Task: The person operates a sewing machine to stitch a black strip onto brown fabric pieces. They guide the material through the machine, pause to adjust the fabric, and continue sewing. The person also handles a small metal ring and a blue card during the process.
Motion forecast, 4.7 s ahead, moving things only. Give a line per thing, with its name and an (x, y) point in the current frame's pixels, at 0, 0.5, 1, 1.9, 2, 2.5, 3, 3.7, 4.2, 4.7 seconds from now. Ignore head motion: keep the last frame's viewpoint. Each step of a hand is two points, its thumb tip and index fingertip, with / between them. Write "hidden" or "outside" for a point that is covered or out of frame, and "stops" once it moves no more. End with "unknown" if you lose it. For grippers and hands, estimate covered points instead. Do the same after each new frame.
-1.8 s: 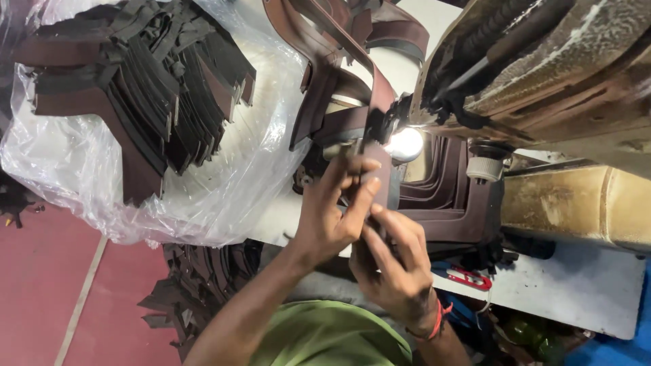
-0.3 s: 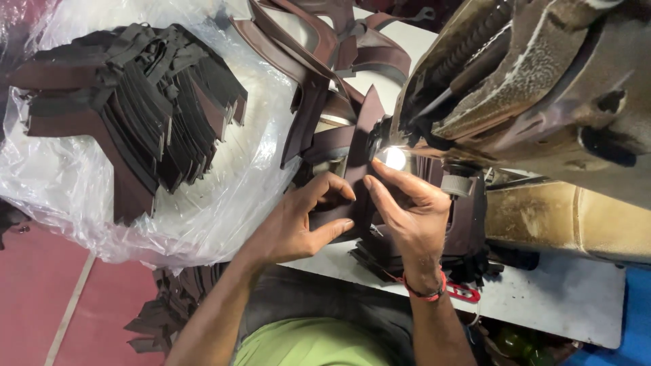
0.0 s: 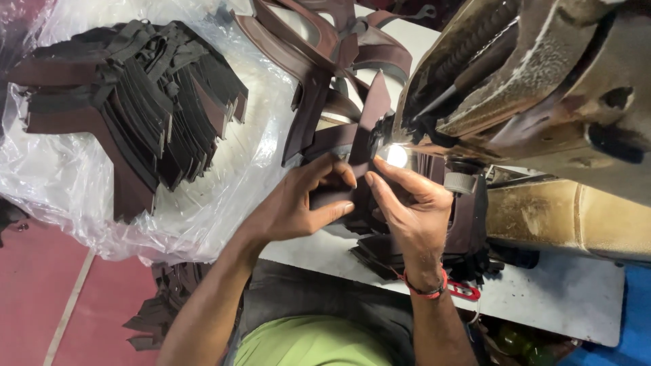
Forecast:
brown angled fabric piece with black edging: (358, 165) (358, 161) (363, 134) (340, 129) (349, 122) (336, 131) (347, 135) (359, 162) (359, 153) (355, 137)
left hand: (349, 210)/(346, 181) (352, 184)/(354, 163) (353, 157)/(362, 130) (358, 154)/(356, 139) (359, 150)/(362, 134) (357, 162)/(355, 149) (360, 157)/(356, 139) (350, 218)/(335, 188) (342, 211)/(331, 185) (348, 189)/(339, 165)
right hand: (371, 178)/(377, 157) (361, 203)/(376, 167) (373, 185)/(371, 167) (622, 294)/(626, 307) (584, 275)/(631, 295) (607, 279)/(622, 291) (381, 197)/(389, 171) (368, 183)/(378, 163) (434, 191)/(439, 178) (456, 205)/(477, 185)

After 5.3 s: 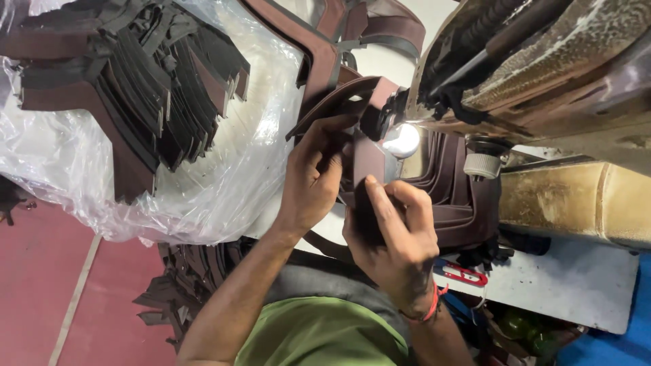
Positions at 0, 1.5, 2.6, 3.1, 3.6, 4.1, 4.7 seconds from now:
brown angled fabric piece with black edging: (351, 94) (328, 79) (328, 79) (328, 79) hidden hidden hidden
brown angled fabric piece with black edging: (368, 198) (373, 173) (376, 137) (379, 108) (336, 108) (362, 94) (364, 93)
left hand: (344, 145)/(349, 123) (358, 207)/(357, 177) (364, 155)/(365, 132) (360, 139)/(367, 110) (369, 146)/(362, 128) (367, 145)/(368, 126) (363, 140)/(364, 124)
right hand: (355, 210)/(371, 179) (383, 161)/(393, 140) (377, 184)/(377, 164) (392, 165)/(389, 149) unknown

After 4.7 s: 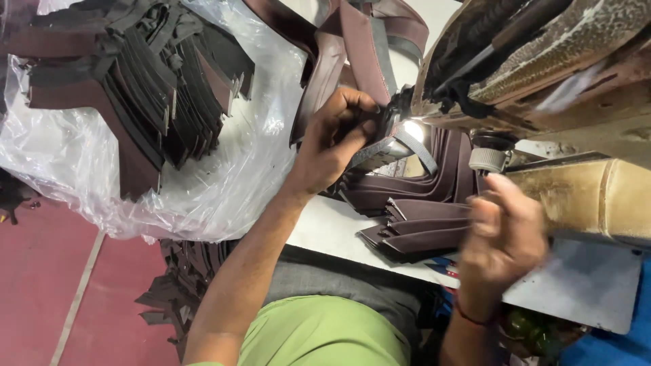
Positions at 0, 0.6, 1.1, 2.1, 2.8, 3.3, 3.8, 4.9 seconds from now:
brown angled fabric piece with black edging: (370, 81) (357, 99) (374, 95) (382, 86) (383, 74) (344, 31) stops
brown angled fabric piece with black edging: hidden hidden hidden (460, 240) (371, 198) (367, 178) (367, 174) (374, 161)
left hand: (369, 129)/(370, 112) (370, 136)/(370, 121) (360, 183)/(345, 153) (365, 150)/(359, 131) (368, 146)/(362, 109) (369, 127)/(360, 105) (366, 203)/(359, 155) (373, 188)/(369, 160)
right hand: (495, 201)/(500, 182) (382, 154)/(393, 131) (381, 149)/(392, 129) (472, 198)/(493, 179) (356, 200)/(375, 161) (375, 165)/(392, 132) (380, 154)/(392, 130) (437, 222)/(454, 204)

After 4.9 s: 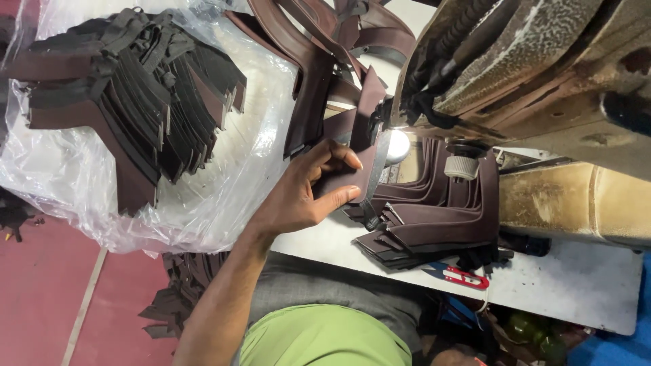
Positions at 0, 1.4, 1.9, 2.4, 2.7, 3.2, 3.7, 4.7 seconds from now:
brown angled fabric piece with black edging: (358, 168) (358, 137) (356, 110) (337, 115) (356, 107) (348, 112) (355, 113) (350, 140)
left hand: (359, 194)/(353, 166) (349, 155)/(352, 126) (342, 142)/(348, 110) (358, 142)/(350, 126) (353, 140)/(360, 112) (352, 150)/(356, 124) (354, 138)/(351, 123) (351, 191)/(332, 157)
right hand: (417, 227)/(432, 208) (360, 185)/(369, 157) (374, 161)/(369, 144) outside (582, 254)/(650, 276) (619, 253)/outside (377, 183)/(388, 153) (365, 165)/(374, 143)

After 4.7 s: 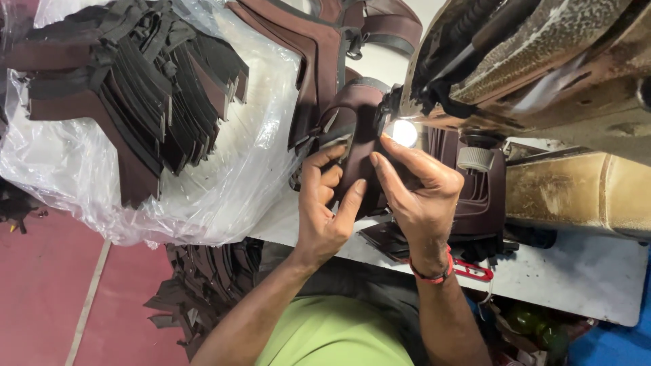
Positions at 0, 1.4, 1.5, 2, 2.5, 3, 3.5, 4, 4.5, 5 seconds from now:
brown angled fabric piece with black edging: (361, 132) (379, 114) (381, 114) (382, 111) (384, 110) (379, 112) (374, 108) (372, 89) (350, 63) (350, 63)
brown angled fabric piece with black edging: hidden (495, 218) (495, 218) (495, 218) (477, 216) (492, 227) (395, 232) (368, 200) (365, 189) (359, 185)
left hand: (361, 184)/(342, 149) (368, 162)/(354, 135) (367, 162)/(353, 135) (368, 159)/(354, 133) (367, 162)/(354, 134) (360, 164)/(355, 135) (358, 156)/(356, 127) (338, 154)/(358, 103) (355, 148)/(352, 115) (357, 130)/(357, 102)

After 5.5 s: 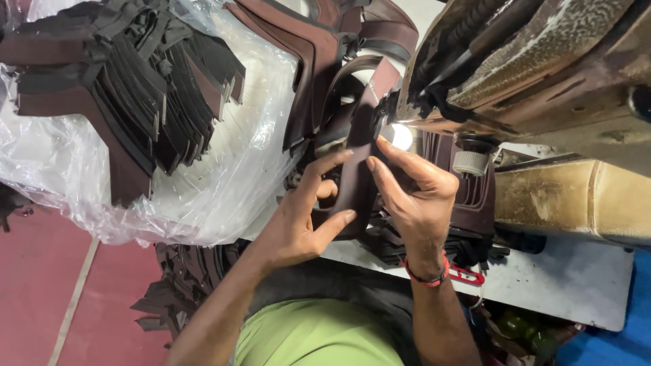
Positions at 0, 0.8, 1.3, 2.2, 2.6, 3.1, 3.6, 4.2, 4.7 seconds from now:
brown angled fabric piece with black edging: (353, 183) (354, 167) (358, 151) (364, 108) (328, 107) (347, 96) (349, 101) (343, 109) (361, 110)
left hand: (350, 217)/(342, 152) (349, 201)/(348, 167) (351, 175)/(352, 145) (353, 138)/(357, 111) (359, 142)/(348, 127) (354, 140)/(354, 124) (356, 141)/(355, 125) (360, 140)/(354, 121) (353, 186)/(337, 157)
right hand: (373, 164)/(383, 138) (373, 164)/(381, 142) (355, 202)/(374, 157) (386, 165)/(383, 145) (642, 286)/(633, 284) (582, 255)/(643, 277) (606, 279)/(625, 269) (371, 168)/(382, 142) (370, 162)/(380, 141)

